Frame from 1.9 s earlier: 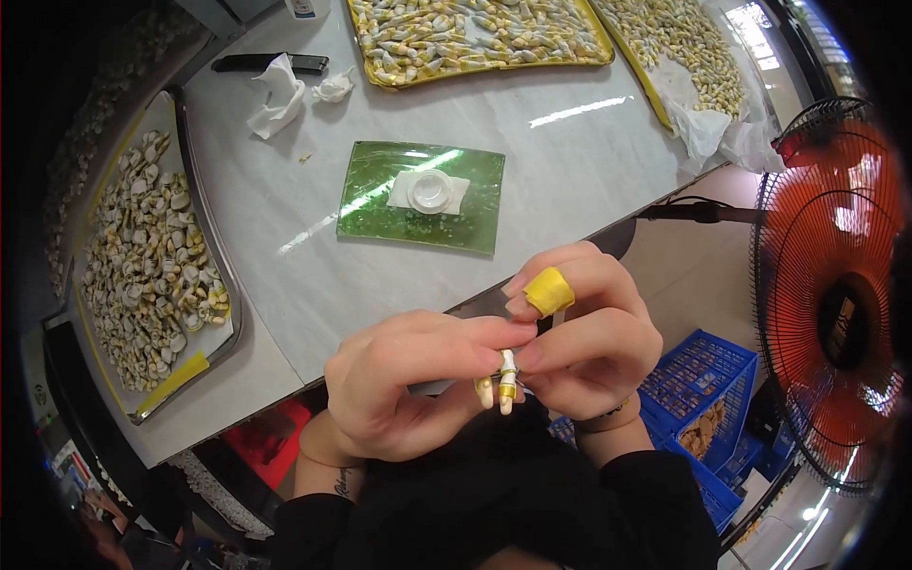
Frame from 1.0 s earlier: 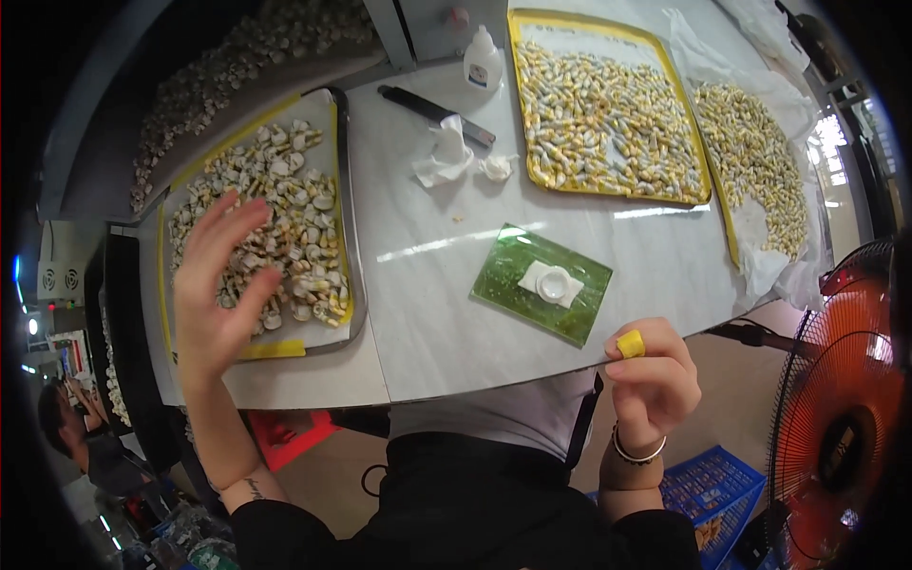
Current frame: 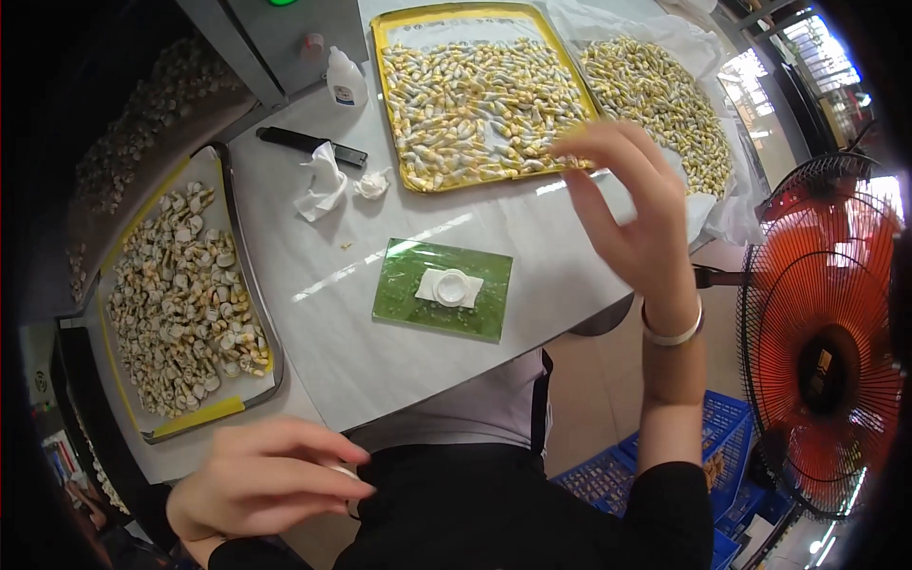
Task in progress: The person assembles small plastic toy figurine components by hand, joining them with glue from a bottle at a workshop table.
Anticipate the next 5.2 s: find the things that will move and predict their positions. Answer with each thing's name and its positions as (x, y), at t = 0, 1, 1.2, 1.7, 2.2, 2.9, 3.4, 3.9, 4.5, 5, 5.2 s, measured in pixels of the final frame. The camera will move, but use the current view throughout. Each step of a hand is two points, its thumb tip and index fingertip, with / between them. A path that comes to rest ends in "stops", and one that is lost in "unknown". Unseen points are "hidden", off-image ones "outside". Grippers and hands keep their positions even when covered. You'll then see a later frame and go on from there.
white and gold figurine torso: (346, 473) (444, 410) (429, 404) (466, 411) (477, 424) (495, 426) (489, 429) (489, 431) (499, 424) (499, 426) (502, 431)
small white and gold figurine arm: hidden (470, 286) (473, 292) (483, 392) (481, 406) (504, 408) (500, 411) (499, 411) (511, 410) (516, 441) (521, 447)
left hand: (349, 509)/(357, 492) (429, 423)/(461, 385) (401, 418)/(441, 375) (439, 401)/(483, 391) (460, 405)/(486, 411) (477, 409)/(499, 419) (478, 409)/(490, 420) (476, 409)/(489, 423) (483, 405)/(514, 414) (498, 448)/(510, 405) (505, 466)/(508, 413)
right hand: (580, 178)/(568, 154) (497, 278)/(482, 275) (497, 284)/(483, 284) (496, 376)/(507, 372) (491, 410)/(509, 395) (514, 403)/(510, 393) (516, 416)/(511, 402) (512, 421)/(508, 396) (521, 417)/(519, 395) (522, 433)/(528, 433) (528, 437)/(534, 440)

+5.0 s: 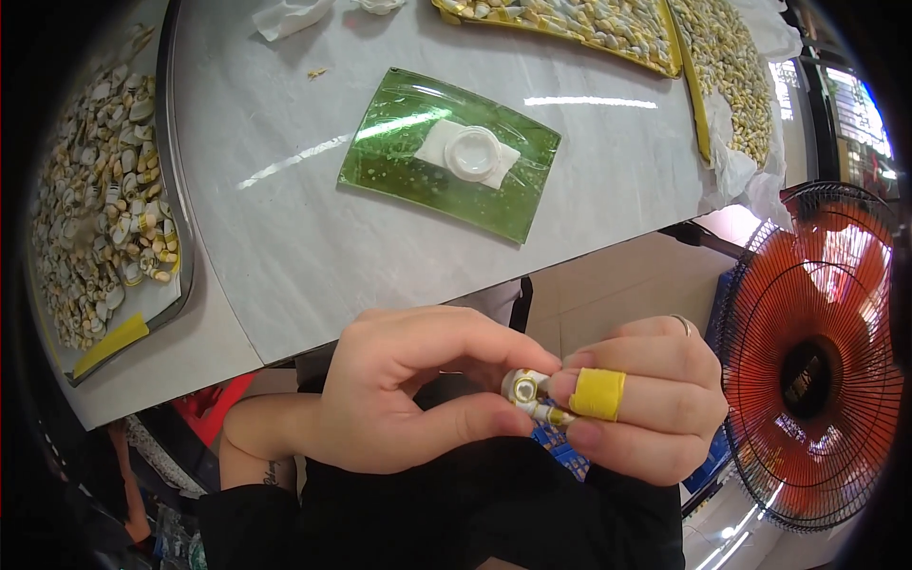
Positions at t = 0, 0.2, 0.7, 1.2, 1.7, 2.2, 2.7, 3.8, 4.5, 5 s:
white and gold figurine torso: (524, 389) (528, 397) (457, 431) (434, 434) (434, 407) (432, 393) (464, 365) (482, 410) (491, 382) (493, 411)
small white and gold figurine arm: (553, 416) (560, 426) (471, 464) (454, 468) (453, 439) (433, 372) (485, 333) (512, 432) (460, 401) (477, 449)
small white and gold figurine arm: hidden hidden hidden hidden (504, 160) (474, 164) (522, 364) (513, 396) (491, 419) (505, 453)
left hand: (524, 425)/(541, 357) (533, 450)/(536, 369) (442, 479)/(482, 403) (420, 473)/(442, 406) (408, 446)/(412, 369) (374, 398)/(391, 312) (426, 356)/(427, 294) (491, 420)/(417, 434) (460, 385)/(396, 310) (461, 423)/(440, 390)
right hand: (559, 403)/(581, 411) (567, 410)/(590, 423) (743, 119)/(744, 105) (739, 98)/(746, 92) (540, 158)/(533, 150) (508, 165)/(497, 159) (520, 359)/(560, 355) (497, 390)/(543, 395) (491, 381)/(522, 374) (516, 406)/(526, 415)

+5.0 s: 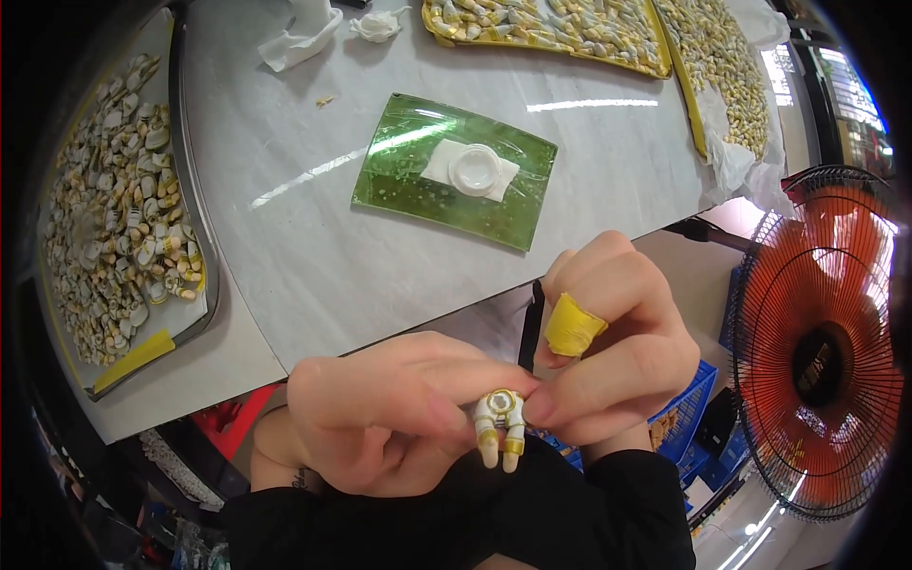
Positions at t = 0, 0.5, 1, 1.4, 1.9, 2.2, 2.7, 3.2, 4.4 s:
white and gold figurine torso: (500, 406) (514, 416) (171, 275) hidden hidden hidden hidden hidden hidden
small white and gold figurine arm: (487, 442) (506, 446) hidden hidden hidden hidden hidden hidden hidden
white and gold figurine torso: hidden hidden hidden hidden hidden (356, 475) (482, 437) hidden hidden
left hand: (472, 419)/(450, 387) (495, 435)/(475, 421) (174, 284)/(143, 234) unknown
right hand: (523, 401)/(530, 407) (521, 435)/(529, 415) (530, 397)/(530, 335) (614, 343)/(600, 295) (668, 226)/(680, 196) (559, 15)/outside (534, 9)/(541, 6) (544, 4)/(546, 4) (607, 35)/(600, 10)

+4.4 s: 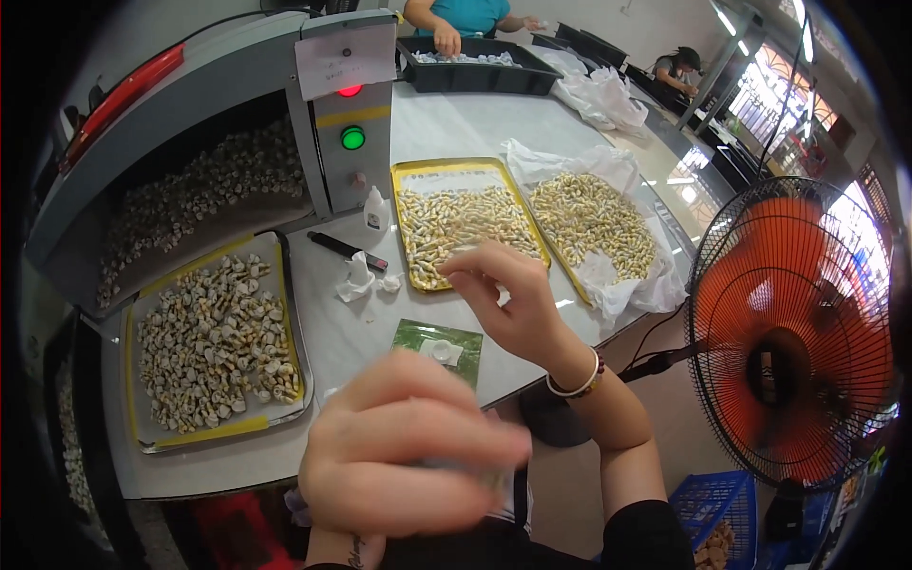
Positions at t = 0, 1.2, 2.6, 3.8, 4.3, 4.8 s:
white and gold figurine torso: hidden (449, 421) (392, 382) (390, 422) (364, 419) (376, 426)
small white and gold figurine arm: (443, 271) (495, 318) (484, 329) (489, 322) (488, 325) (484, 329)
left hand: (509, 501)/(465, 513) (454, 437)/(449, 403) (393, 395)/(382, 373) (382, 437)/(385, 401) (342, 435)/(363, 400) (349, 440)/(379, 409)
right hand: (459, 279)/(452, 272) (503, 323)/(497, 310) (494, 332)/(484, 323) (499, 326)/(496, 316) (495, 329)/(494, 318) (494, 333)/(491, 320)

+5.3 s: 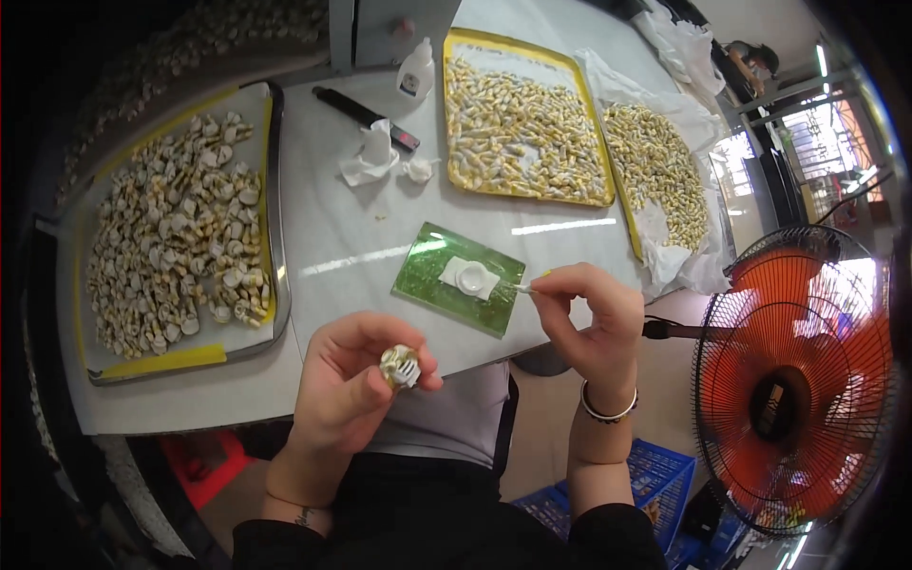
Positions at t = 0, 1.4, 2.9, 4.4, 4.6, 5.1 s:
white and gold figurine torso: (400, 368) (403, 316) (508, 412) (460, 392) (466, 397) (476, 373)
small white and gold figurine arm: (524, 289) (484, 291) (514, 393) (448, 387) (457, 391) (464, 370)
left hand: (366, 388)/(414, 335) (369, 324)/(415, 294) (489, 387)/(499, 412) (433, 393)/(470, 374) (438, 401)/(476, 382) (444, 381)/(487, 353)
right hand: (544, 293)/(542, 283) (501, 293)/(502, 287) (532, 401)/(529, 384) (681, 209)/(683, 193) (662, 216)/(663, 201) (664, 201)/(667, 199)

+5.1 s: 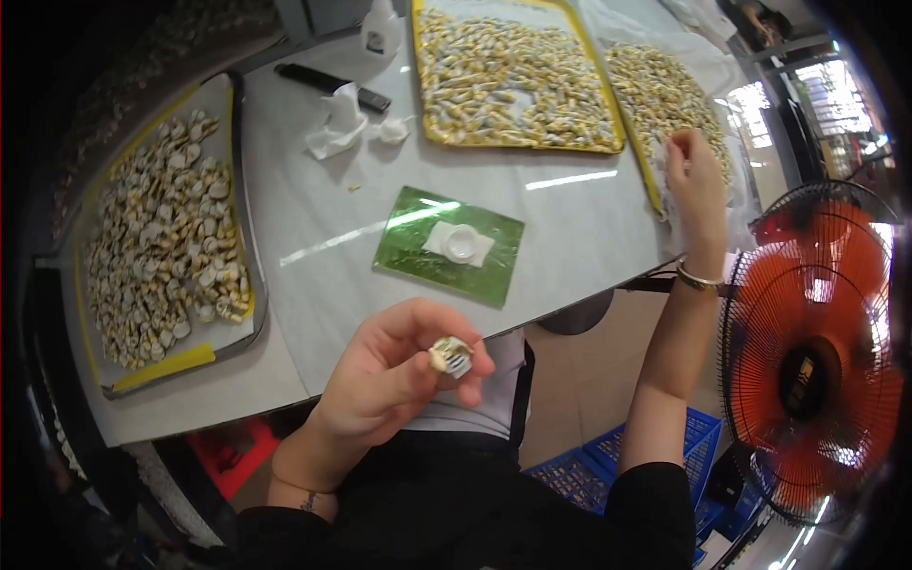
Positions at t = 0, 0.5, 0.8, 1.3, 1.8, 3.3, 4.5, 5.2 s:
white and gold figurine torso: (453, 358) (439, 351) (384, 334) (422, 344) (444, 355) (464, 400) (482, 422) (250, 289)
small white and gold figurine arm: (439, 355) (426, 351) (372, 337) (415, 347) (448, 352) (490, 418) (475, 434) hidden
small white and gold figurine arm: hidden (525, 248) (474, 248) (490, 273) (469, 348) (485, 387) (487, 440) hidden
left hand: (414, 371)/(468, 332) (412, 358)/(450, 322) (337, 356)/(401, 307) (383, 354)/(435, 317) (412, 359)/(458, 328) (472, 412)/(461, 371) (485, 438)/(481, 395) (235, 302)/(234, 273)
right hand: (673, 144)/(677, 141) (550, 253)/(541, 240) (502, 250)/(493, 240) (508, 277)/(508, 262) (470, 353)/(487, 350) (477, 408)/(496, 388) (481, 428)/(493, 404) (540, 356)/(538, 331)

